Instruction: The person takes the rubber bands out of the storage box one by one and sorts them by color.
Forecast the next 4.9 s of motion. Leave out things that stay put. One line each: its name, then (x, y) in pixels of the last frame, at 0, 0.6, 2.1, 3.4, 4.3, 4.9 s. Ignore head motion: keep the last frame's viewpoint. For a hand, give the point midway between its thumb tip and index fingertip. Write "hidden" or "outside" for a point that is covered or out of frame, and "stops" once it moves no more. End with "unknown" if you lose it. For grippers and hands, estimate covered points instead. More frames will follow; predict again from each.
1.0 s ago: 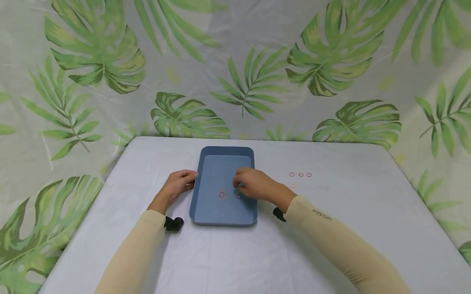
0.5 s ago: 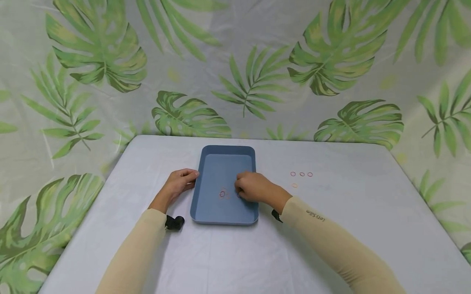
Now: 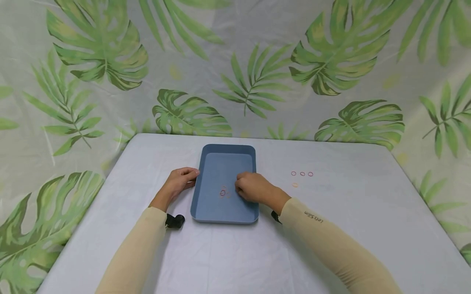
red rubber band: (238, 194) (238, 189) (319, 169) (321, 174) hidden hidden
right hand: (242, 190) (241, 184) (321, 165) (324, 173) (307, 166) (272, 169)

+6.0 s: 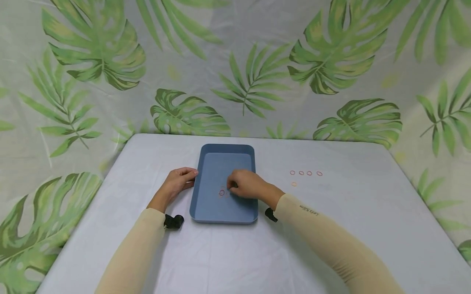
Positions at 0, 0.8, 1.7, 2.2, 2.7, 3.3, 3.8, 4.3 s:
orange rubber band: (227, 194) (227, 194) (275, 177) (303, 181) (302, 184) (302, 185) hidden hidden
right hand: (233, 189) (230, 192) (275, 174) (306, 180) (305, 183) (306, 183) (297, 173) (264, 169)

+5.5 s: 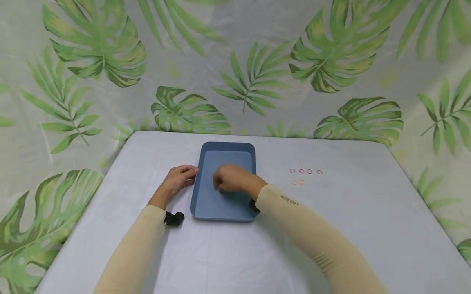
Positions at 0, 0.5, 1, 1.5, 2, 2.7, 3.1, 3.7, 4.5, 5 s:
orange rubber band: (221, 194) (220, 194) (221, 191) (250, 174) (304, 179) (311, 183) stops
right hand: (222, 187) (222, 191) (222, 185) (253, 171) (305, 176) (313, 180) (312, 181) (311, 179) (259, 170) (235, 170)

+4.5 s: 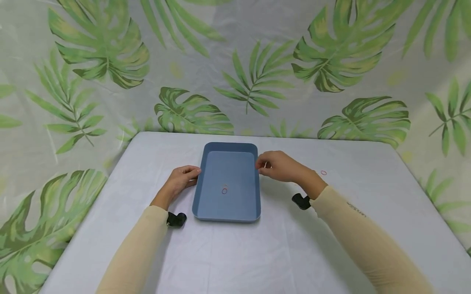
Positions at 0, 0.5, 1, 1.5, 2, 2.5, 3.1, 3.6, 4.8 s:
red rubber band: (224, 191) (224, 191) (224, 191) (224, 191) (223, 190) (226, 175) (275, 171) (310, 178) (333, 176)
right hand: (261, 171) (237, 171) (225, 181) (225, 189) (225, 187) (231, 175) (279, 169) (312, 176) (333, 175)

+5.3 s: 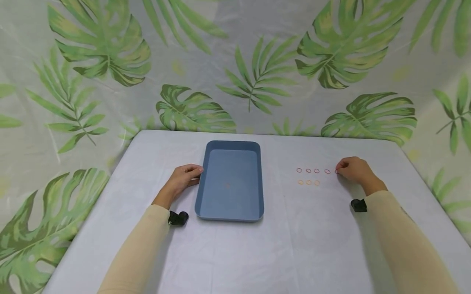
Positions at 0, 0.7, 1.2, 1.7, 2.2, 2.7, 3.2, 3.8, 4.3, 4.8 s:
orange rubber band: (227, 185) (227, 185) (227, 185) (227, 185) (227, 185) (227, 185) (228, 184) (228, 177) (242, 163) (275, 164)
right hand: (340, 171) (329, 162) (278, 159) (240, 165) (230, 175) (230, 182) (233, 182) (231, 173) (246, 161) (278, 161)

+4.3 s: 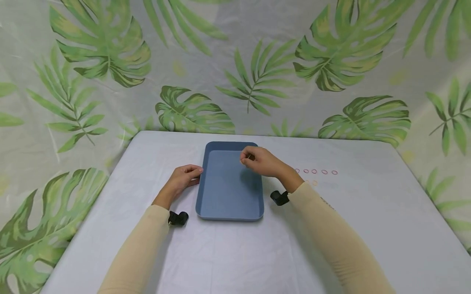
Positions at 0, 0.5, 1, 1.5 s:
orange rubber band: (241, 163) (274, 164) (316, 173) (330, 179)
right hand: (245, 161) (277, 161) (319, 169) (332, 178)

